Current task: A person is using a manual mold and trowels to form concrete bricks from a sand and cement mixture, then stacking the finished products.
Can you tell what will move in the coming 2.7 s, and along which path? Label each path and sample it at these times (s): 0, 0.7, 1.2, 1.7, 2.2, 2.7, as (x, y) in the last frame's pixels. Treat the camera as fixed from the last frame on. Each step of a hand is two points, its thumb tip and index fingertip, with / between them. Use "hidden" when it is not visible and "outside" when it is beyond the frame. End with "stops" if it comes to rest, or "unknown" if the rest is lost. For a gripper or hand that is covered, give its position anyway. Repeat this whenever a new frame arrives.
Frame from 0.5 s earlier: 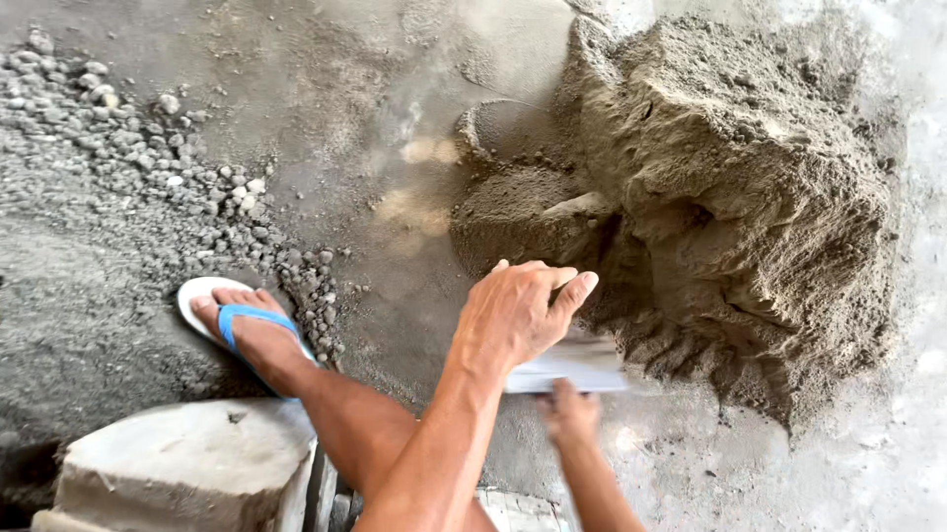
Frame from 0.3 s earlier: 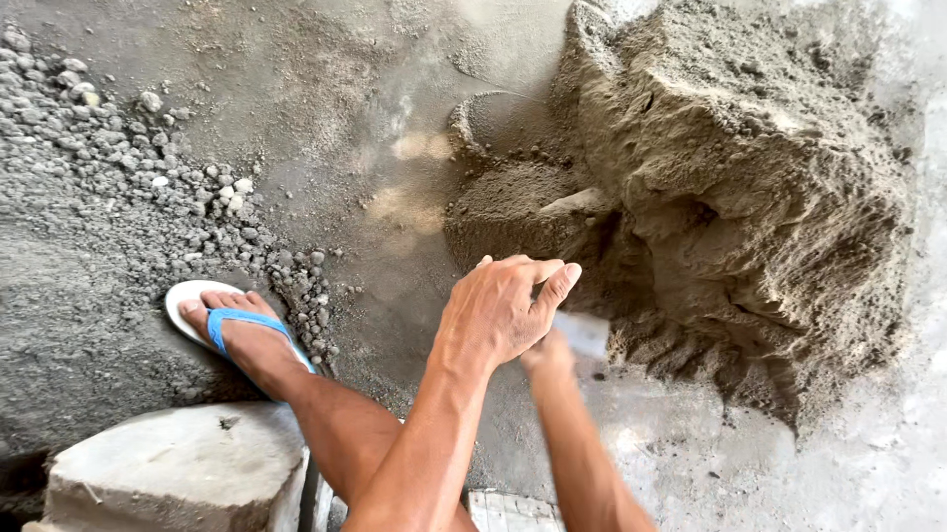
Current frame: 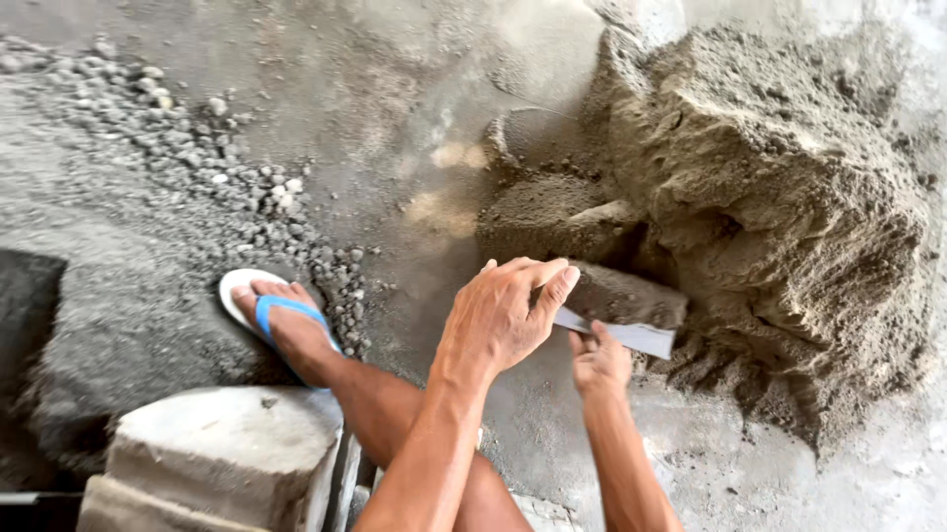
flat rectangular metal trowel: (618, 321) outside outside outside outside outside
left hand: (573, 273)/(568, 264) outside outside outside outside outside
right hand: (597, 321)/(608, 330) outside outside outside outside outside

